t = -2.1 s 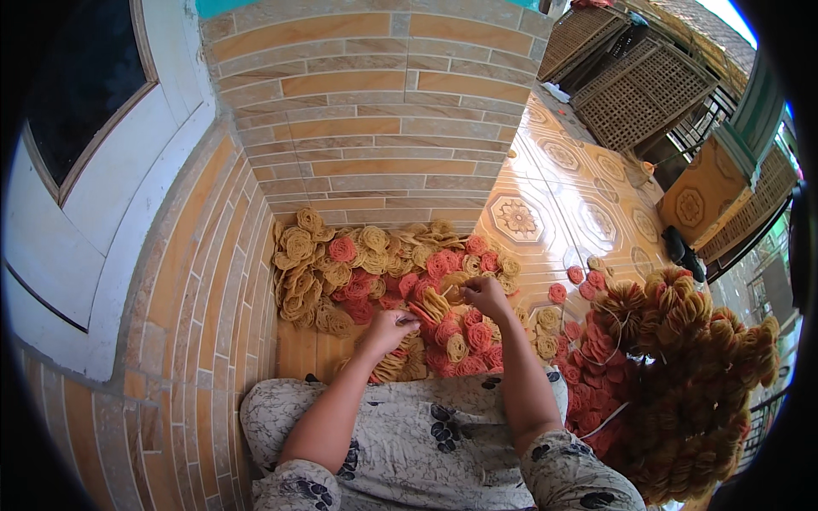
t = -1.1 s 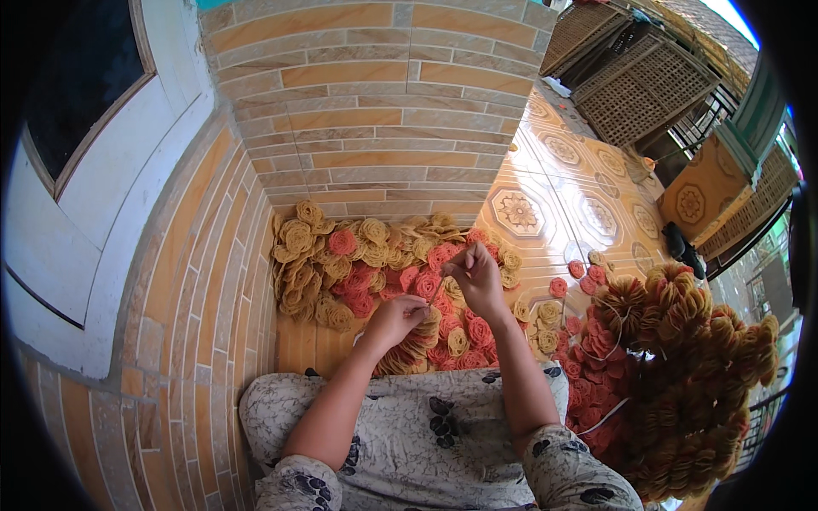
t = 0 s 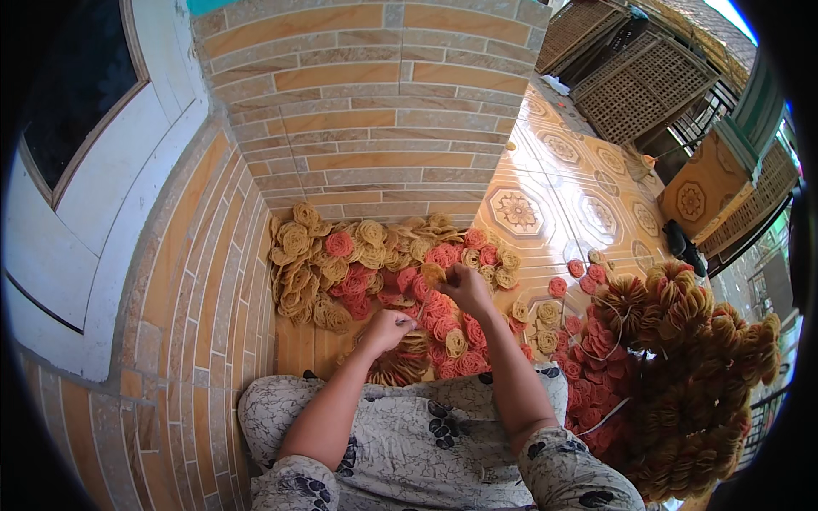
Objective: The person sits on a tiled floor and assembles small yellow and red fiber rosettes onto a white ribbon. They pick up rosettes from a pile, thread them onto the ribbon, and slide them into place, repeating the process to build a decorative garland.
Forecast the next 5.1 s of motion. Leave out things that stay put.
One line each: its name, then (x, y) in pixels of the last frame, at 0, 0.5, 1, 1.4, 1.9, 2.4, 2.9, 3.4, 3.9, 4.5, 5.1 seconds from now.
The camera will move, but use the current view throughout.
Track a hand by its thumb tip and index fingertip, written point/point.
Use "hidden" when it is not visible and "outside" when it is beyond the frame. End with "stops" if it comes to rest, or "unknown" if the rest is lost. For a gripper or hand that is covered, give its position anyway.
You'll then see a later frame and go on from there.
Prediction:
rosette garland on white ribbon: (400, 359) (399, 358) (399, 359) (400, 358) (399, 356) (399, 356) (403, 338) (414, 325) (426, 345) (408, 373) (393, 360)
thin wooden threading needle: (424, 301) (421, 295) (424, 299) (425, 297) (420, 295) (419, 296) (436, 279) (495, 271) (503, 268) (423, 297) (378, 282)
yellow fiber rosette: (433, 275) (413, 316) (412, 318) (413, 318) hidden hidden hidden hidden hidden hidden hidden
red fiber rosette: hidden (445, 276) (434, 275) (431, 277) (416, 311) hidden hidden hidden hidden hidden hidden
red fiber rosette: hidden hidden hidden hidden (443, 280) (427, 282) (426, 303) hidden hidden hidden hidden
left hand: (414, 323)/(411, 322) (410, 322)/(407, 321) (411, 324)/(407, 320) (413, 323)/(409, 320) (409, 321)/(405, 320) (408, 319)/(405, 319) (386, 293)/(389, 293) (274, 304)/(281, 299) (347, 281)/(358, 274) (415, 323)/(418, 328) (380, 301)/(380, 306)
right hand: (438, 288)/(446, 282) (433, 290)/(439, 285) (433, 286)/(437, 283) (433, 289)/(437, 283) (436, 290)/(443, 284) (440, 283)/(441, 281) (438, 277)/(444, 279) (495, 264)/(496, 264) (505, 264)/(509, 266) (426, 278)/(432, 282) (415, 244)/(412, 231)

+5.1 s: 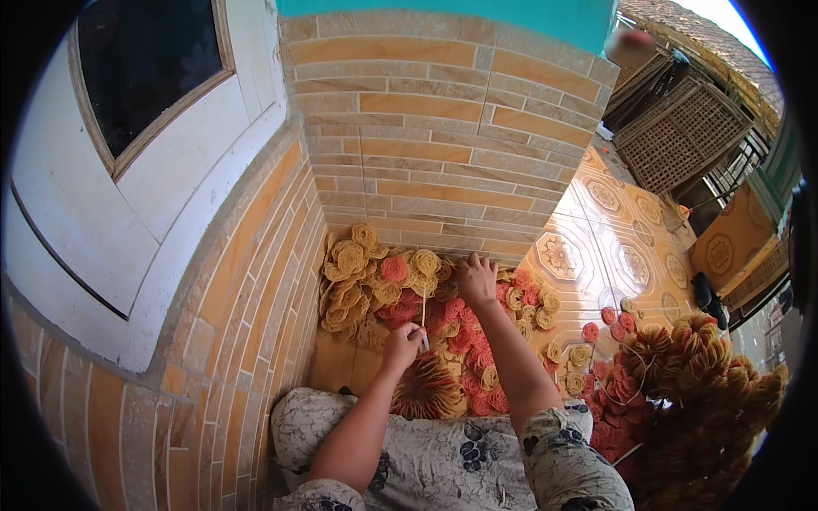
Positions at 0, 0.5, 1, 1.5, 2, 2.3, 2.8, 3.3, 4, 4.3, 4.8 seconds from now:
rosette garland on white ribbon: (427, 386) (440, 397) stops
thin wooden threading needle: (423, 309) (468, 331) (479, 334) (483, 337) (479, 340) (475, 338) (479, 332) (474, 331) (475, 331) (472, 335) (467, 323)
yellow fiber rosette: hidden (502, 319) (500, 311) (499, 310) (496, 311) (490, 318) (484, 327) hidden hidden hidden hidden
yellow fiber rosette: hidden hidden hidden hidden hidden hidden hidden hidden (505, 314) (485, 312) (452, 339)
left hand: (423, 328)/(422, 332) (460, 351)/(459, 355) (464, 355)/(464, 360) (467, 358)/(466, 362) (466, 358)/(466, 360) (464, 354)/(464, 358) (463, 352)/(462, 357) (461, 336)/(460, 328) (459, 350)/(458, 353) (458, 350)/(457, 354) (453, 346)/(453, 347)
right hand: (463, 277)/(461, 264) (503, 327)/(501, 320) (502, 319)/(497, 312) (498, 319)/(498, 312) (499, 322)/(506, 310) (496, 325)/(495, 310) (502, 309)/(499, 308) (484, 318)/(483, 323) (501, 323)/(504, 318) (497, 317)/(499, 316) (496, 311)/(500, 307)

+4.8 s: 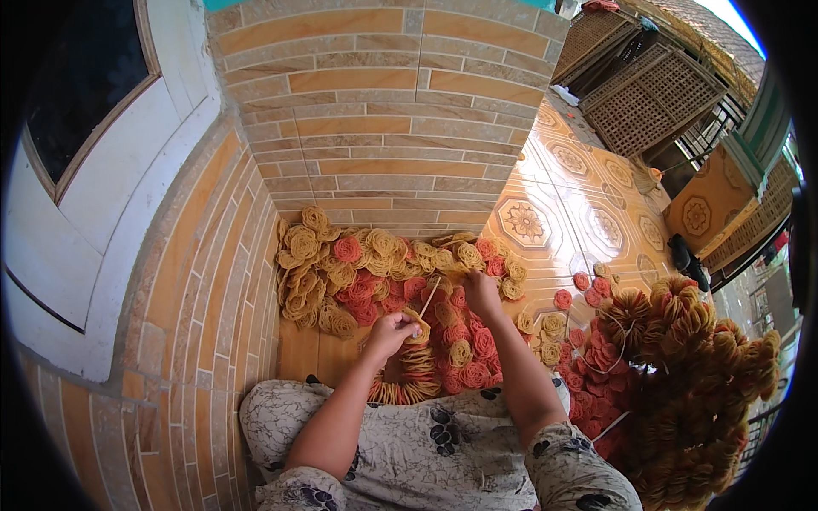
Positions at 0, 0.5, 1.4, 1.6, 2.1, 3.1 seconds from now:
yellow fiber rosette: (456, 273) (436, 290) (426, 316) (423, 317) (417, 313) hidden
yellow fiber rosette: hidden hidden hidden hidden (439, 272) (428, 293)
right hand: (461, 284)/(465, 280) (453, 287)/(446, 289) (454, 280)/(451, 284) (454, 275)/(446, 276) (449, 277)/(452, 275) (447, 273)/(446, 275)

